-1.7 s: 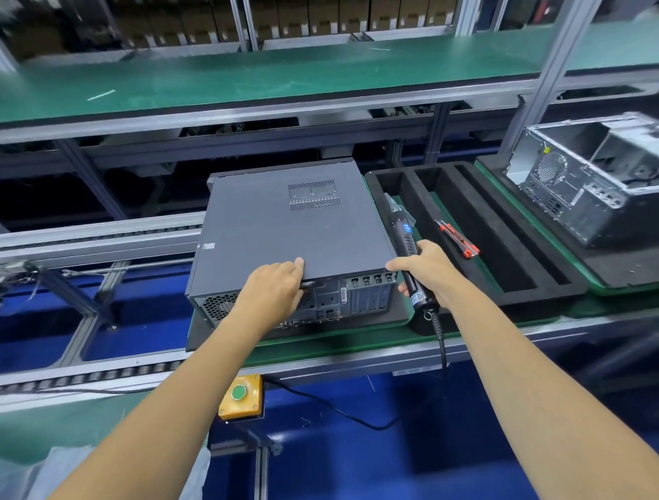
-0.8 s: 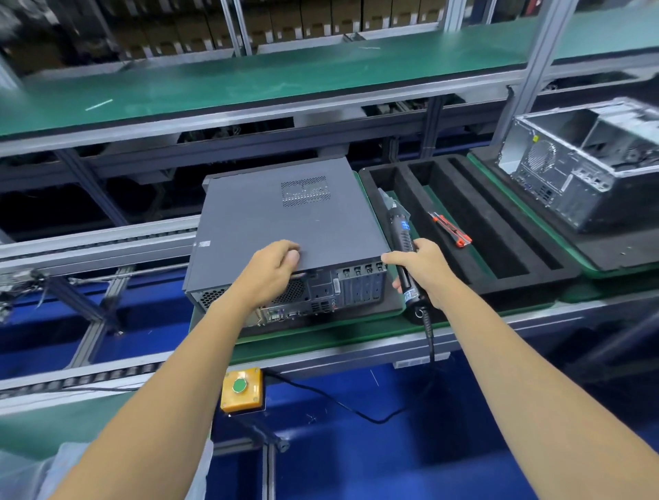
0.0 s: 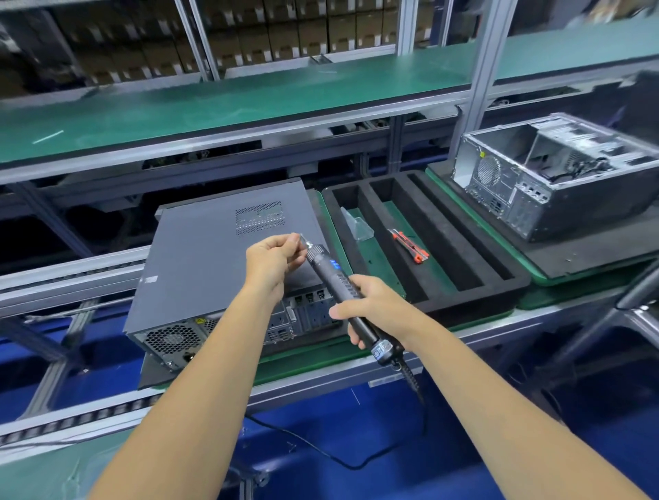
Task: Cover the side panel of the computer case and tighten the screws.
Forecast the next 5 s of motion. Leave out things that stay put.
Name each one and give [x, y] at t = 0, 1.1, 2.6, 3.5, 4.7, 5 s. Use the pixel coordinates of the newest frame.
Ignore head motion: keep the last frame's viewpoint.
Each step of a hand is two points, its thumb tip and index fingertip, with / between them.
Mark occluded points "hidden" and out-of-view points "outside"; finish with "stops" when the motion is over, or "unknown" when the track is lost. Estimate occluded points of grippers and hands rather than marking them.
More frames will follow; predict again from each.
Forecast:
black corded electric screwdriver: [348, 300] [373, 331] [360, 370] [355, 369] [431, 247] [418, 239]
small screw: [303, 239] [331, 261] [328, 295] hidden hidden hidden
left hand: [295, 237]/[300, 241] [332, 248]/[338, 257] [329, 289]/[333, 290] [327, 287]/[331, 291] [389, 241]/[393, 241] [388, 260]/[391, 264]
right hand: [328, 311]/[334, 296] [349, 341]/[354, 323] [333, 382]/[342, 359] [332, 386]/[340, 362] [415, 255]/[422, 247] [408, 246]/[411, 238]

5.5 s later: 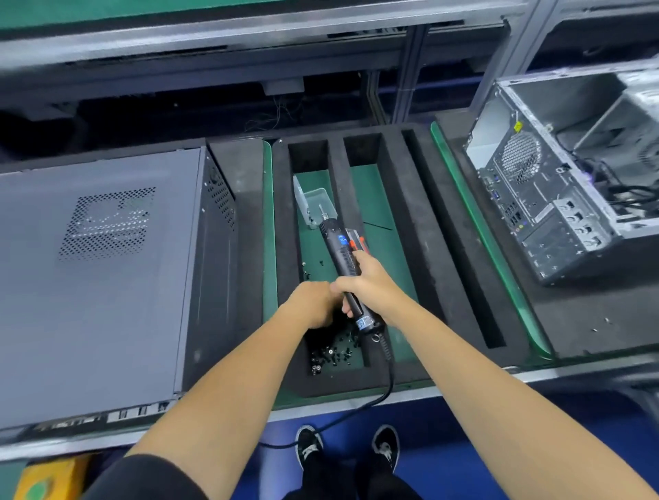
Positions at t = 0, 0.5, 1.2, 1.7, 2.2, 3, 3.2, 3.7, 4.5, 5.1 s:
black corded electric screwdriver: [348, 270] [353, 274] [352, 279] [352, 267] [323, 283] [242, 487] outside outside outside outside
small screw: hidden hidden hidden hidden [286, 185] [194, 302] [150, 330] [131, 453] [147, 428] [150, 425]
left hand: [325, 306]/[332, 309] [341, 337]/[343, 322] [343, 328]/[348, 327] [321, 247]/[330, 237] [287, 182]/[289, 187] [194, 283]/[201, 306] [150, 310]/[156, 334] [122, 437]/[138, 455] [155, 433]/[169, 438] [154, 419]/[165, 429]
right hand: [333, 288]/[343, 268] [336, 288]/[343, 269] [335, 294]/[342, 276] [330, 279]/[337, 253] [301, 300]/[309, 269] outside/[234, 475] outside outside outside outside

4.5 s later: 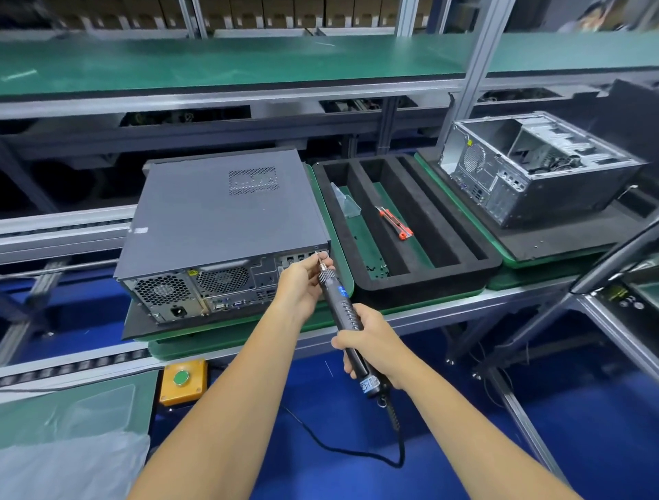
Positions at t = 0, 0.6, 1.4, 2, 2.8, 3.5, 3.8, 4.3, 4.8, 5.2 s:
black corded electric screwdriver: [349, 327] [348, 323] [341, 321] [348, 322] [406, 256] [415, 214] [404, 212] [392, 211] [393, 215] [393, 216]
left hand: [321, 258]/[330, 257] [319, 251]/[328, 252] [316, 251]/[325, 253] [319, 248]/[321, 254] [370, 186]/[369, 195] [379, 236]/[381, 237] [368, 239]/[373, 241] [373, 291]/[371, 277] [375, 279]/[372, 268] [369, 280]/[374, 277]
right hand: [331, 340]/[334, 320] [330, 337]/[334, 316] [324, 331]/[329, 312] [326, 332]/[333, 313] [387, 263]/[397, 241] [404, 218]/[408, 213] [393, 215]/[398, 211] [383, 214]/[383, 208] [384, 219]/[386, 215] [383, 218]/[384, 216]

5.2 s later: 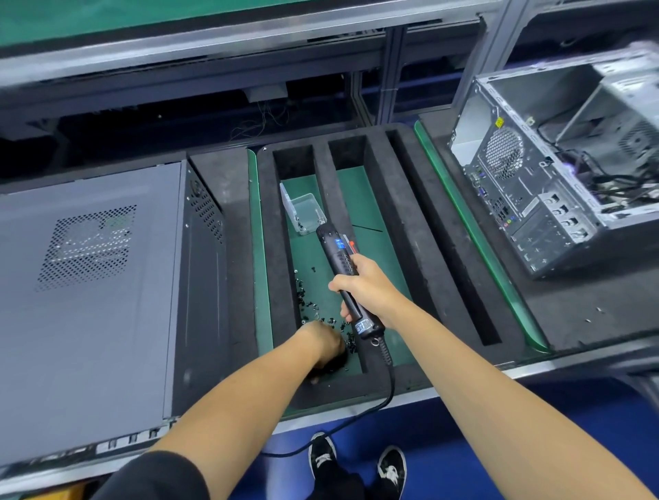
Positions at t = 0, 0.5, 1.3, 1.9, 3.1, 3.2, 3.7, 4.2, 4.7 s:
black corded electric screwdriver: [348, 276] [352, 281] [358, 284] [364, 295] [351, 318] [352, 321] [324, 381] outside outside
small screw: hidden hidden hidden hidden [288, 218] [286, 219] [247, 265] [113, 397] [88, 475]
left hand: [320, 354]/[331, 340] [318, 337]/[326, 328] [324, 249]/[326, 248] [311, 249]/[317, 251] [284, 214]/[287, 211] [283, 213]/[286, 207] [240, 237]/[254, 248] [118, 385]/[113, 384] [92, 458]/[81, 466]
right hand: [330, 285]/[336, 272] [334, 288]/[342, 278] [339, 291]/[345, 278] [342, 303]/[349, 288] [331, 335]/[332, 307] [334, 341]/[335, 310] [298, 405]/[303, 370] outside outside

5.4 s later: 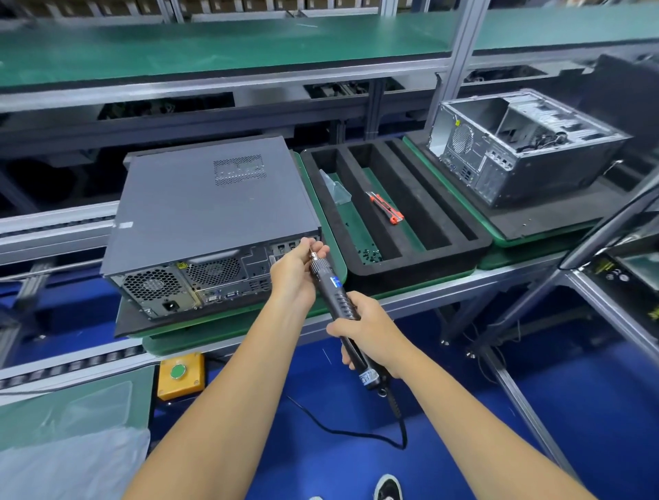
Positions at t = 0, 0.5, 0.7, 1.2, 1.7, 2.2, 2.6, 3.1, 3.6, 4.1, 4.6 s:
black corded electric screwdriver: [345, 318] [341, 309] [342, 307] [342, 306] [336, 305] [339, 304] [340, 305] [340, 303] [374, 298] [381, 283] [421, 238]
left hand: [310, 238]/[317, 241] [312, 239]/[318, 238] [313, 237]/[319, 237] [311, 237]/[319, 237] [310, 235]/[318, 237] [311, 233]/[317, 237] [312, 237]/[313, 238] [313, 234]/[315, 237] [310, 234]/[314, 239] [319, 245]/[327, 247] [374, 229]/[375, 227]
right hand: [327, 325]/[333, 313] [322, 324]/[327, 302] [324, 323]/[328, 301] [323, 322]/[328, 301] [320, 318]/[323, 298] [320, 314]/[324, 296] [322, 314]/[327, 297] [322, 314]/[326, 297] [362, 311]/[357, 294] [366, 293]/[365, 282] [407, 246]/[411, 240]

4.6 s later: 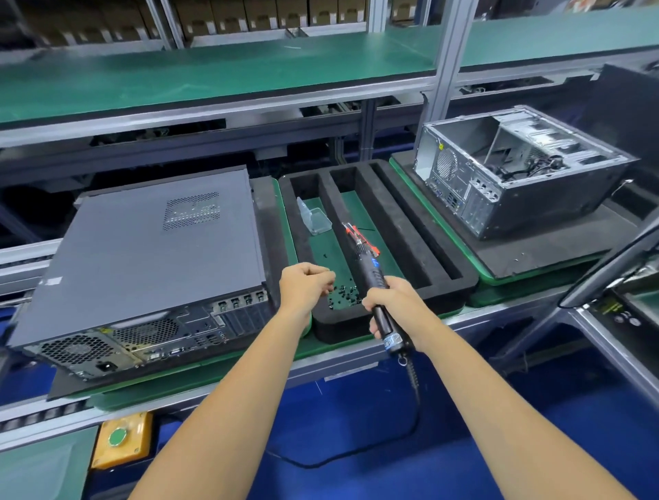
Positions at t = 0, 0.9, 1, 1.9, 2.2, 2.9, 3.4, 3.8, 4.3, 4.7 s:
black corded electric screwdriver: [380, 295] [362, 240] [363, 241] [372, 235] [372, 245] stops
left hand: [332, 279]/[332, 278] [339, 277]/[344, 274] [343, 282]/[348, 280] [335, 264]/[342, 264] [333, 268]/[339, 270] [350, 287]/[348, 285] [355, 294]/[353, 291] [347, 291]/[352, 291] stops
right hand: [363, 305]/[369, 296] [353, 248]/[359, 243] [354, 248]/[359, 242] [362, 241]/[368, 236] [362, 250]/[367, 245] stops

